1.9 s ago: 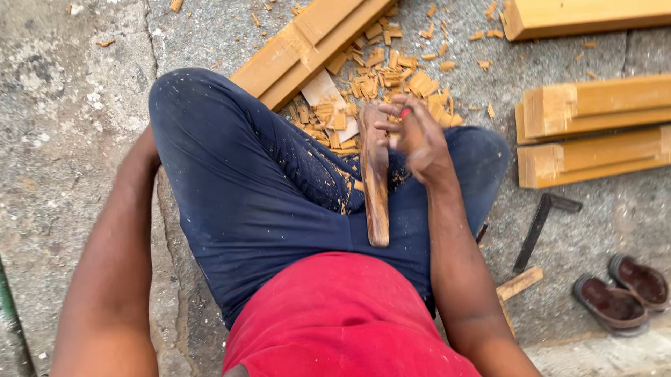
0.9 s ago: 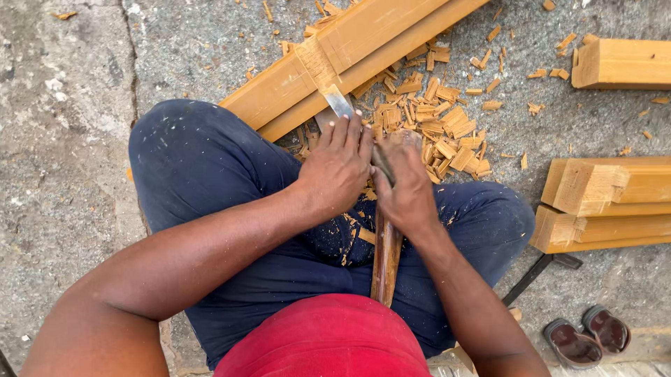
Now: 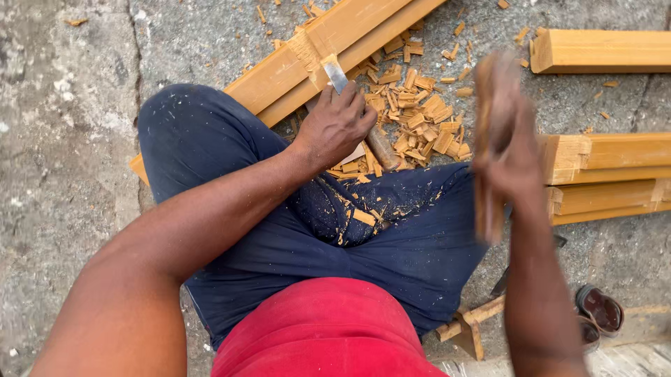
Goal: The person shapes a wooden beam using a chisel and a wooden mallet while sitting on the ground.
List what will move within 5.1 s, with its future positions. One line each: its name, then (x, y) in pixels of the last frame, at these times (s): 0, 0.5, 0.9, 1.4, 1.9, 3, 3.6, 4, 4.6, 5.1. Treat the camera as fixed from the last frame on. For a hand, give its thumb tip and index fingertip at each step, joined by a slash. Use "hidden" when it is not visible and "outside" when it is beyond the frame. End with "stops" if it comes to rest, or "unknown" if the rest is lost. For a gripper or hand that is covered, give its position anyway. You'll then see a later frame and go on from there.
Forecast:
dark wooden mallet: (493, 145) (520, 41) stops
wide chisel with red band: (361, 113) (352, 117) (354, 108) (354, 97) (360, 106) (363, 114) (362, 104) (364, 110) (360, 104) (351, 89)
left hand: (360, 124)/(361, 111) (355, 125)/(354, 120) (327, 96)/(294, 64) (303, 84)/(292, 72) (302, 83)/(295, 80) (297, 76)/(284, 62) (295, 75)/(284, 60) (300, 82)/(286, 67) (293, 81)/(282, 68) (298, 83)/(283, 70)
right hand: (472, 160)/(508, 91) (386, 153)/(397, 111) (371, 146)/(361, 108) (362, 138)/(363, 112) (367, 142)/(367, 114) (368, 139)/(366, 109) (365, 128)/(365, 101) (366, 127)/(365, 102) (367, 127)/(364, 100) (358, 121)/(357, 92)

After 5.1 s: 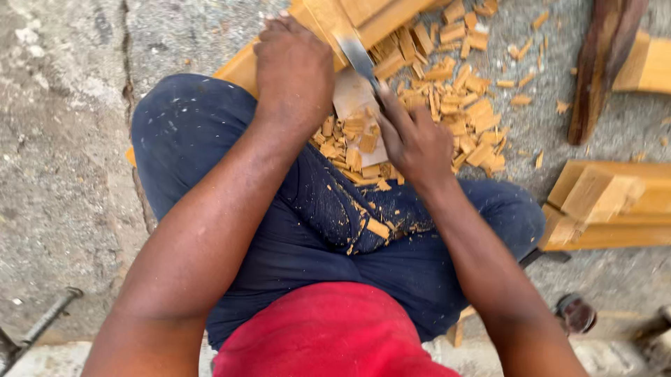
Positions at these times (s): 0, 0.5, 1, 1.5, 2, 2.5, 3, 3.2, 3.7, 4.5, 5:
wide chisel with red band: (375, 85) (361, 63) (383, 101) (366, 73) (375, 97) (370, 91) (356, 65) (357, 72) (495, 155) (480, 161) (489, 165)
long notched wooden beam: (328, 21) (329, 21) (328, 15) (325, 21) (331, 14) (331, 20) (329, 13) (328, 22) (326, 9) outside outside
left hand: (310, 64)/(291, 43) (307, 62)/(283, 23) (302, 60)/(283, 22) (306, 62)/(285, 24) (311, 59)/(282, 16) (302, 66)/(283, 17) (299, 66)/(282, 13) (297, 66)/(279, 13) (328, 63)/outside (377, 166)/(391, 123) (117, 106)/(85, 69)
right hand: (378, 124)/(383, 91) (368, 105)/(373, 71) (386, 130)/(388, 98) (371, 108)/(375, 74) (376, 131)/(382, 97) (371, 115)/(375, 81) (362, 106)/(366, 72) (361, 103)/(366, 68) (504, 174)/(476, 154) (469, 194)/(465, 161) (451, 204)/(479, 159)

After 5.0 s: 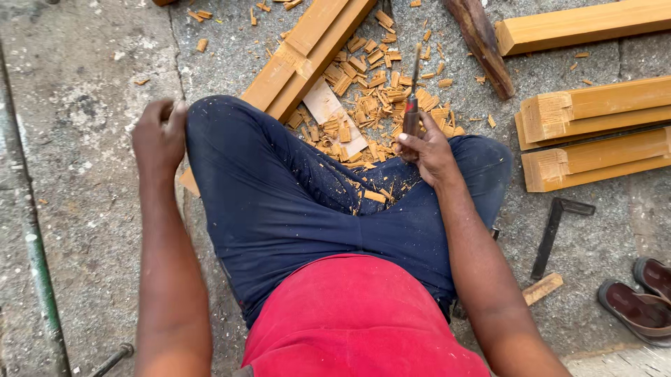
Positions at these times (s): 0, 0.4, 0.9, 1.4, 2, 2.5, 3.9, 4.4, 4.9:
dark wooden mallet: (476, 31) (476, 31) (476, 31) (476, 31) (476, 31) (476, 31) (476, 31) (476, 31) (521, 61)
wide chisel with red band: (412, 106) (446, 117) (564, 190) (528, 198) hidden hidden hidden hidden hidden
long notched wooden beam: (294, 61) (292, 59) (284, 69) (321, 106) (322, 112) (331, 101) (334, 110) stops
narrow teal chisel with metal-ringed handle: hidden hidden (470, 281) hidden hidden hidden hidden (339, 110) (375, 102)
left hand: (192, 115)/(179, 104) (214, 183)/(200, 153) (216, 180)/(208, 161) (230, 193)/(224, 169) (173, 144)/(162, 123) (344, 77)/(335, 61) unknown
right hand: (400, 137)/(411, 112) (438, 139)/(443, 124) (544, 200)/(553, 195) (515, 211)/(528, 203) (492, 219)/(497, 213) (474, 247)/(492, 243) (412, 144)/(409, 140) (498, 100)/(518, 80) (524, 100)/(533, 90)

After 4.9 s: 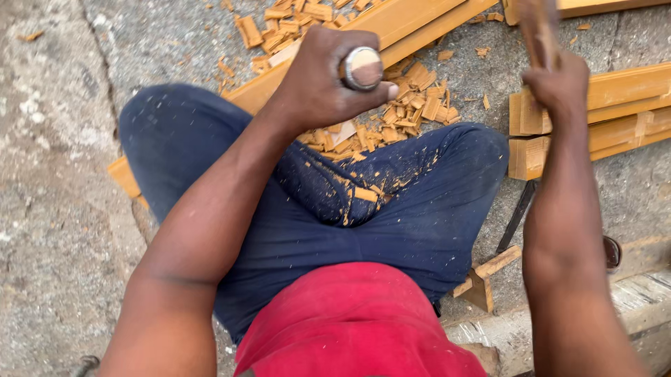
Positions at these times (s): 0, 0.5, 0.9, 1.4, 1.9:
dark wooden mallet: (539, 37) (640, 245) hidden hidden (263, 344)
narrow teal chisel with metal-ringed handle: (360, 69) (359, 26) (361, 9) (366, 17) (342, 24)
left hand: (396, 90)/(357, 80) (386, 89)/(350, 71) (379, 83)/(343, 63) (370, 81)/(347, 68) (362, 78)/(354, 54)
right hand: (530, 81)/(541, 69) (532, 238)/(536, 219) outside (443, 274)/(448, 223) (430, 225)/(424, 163)

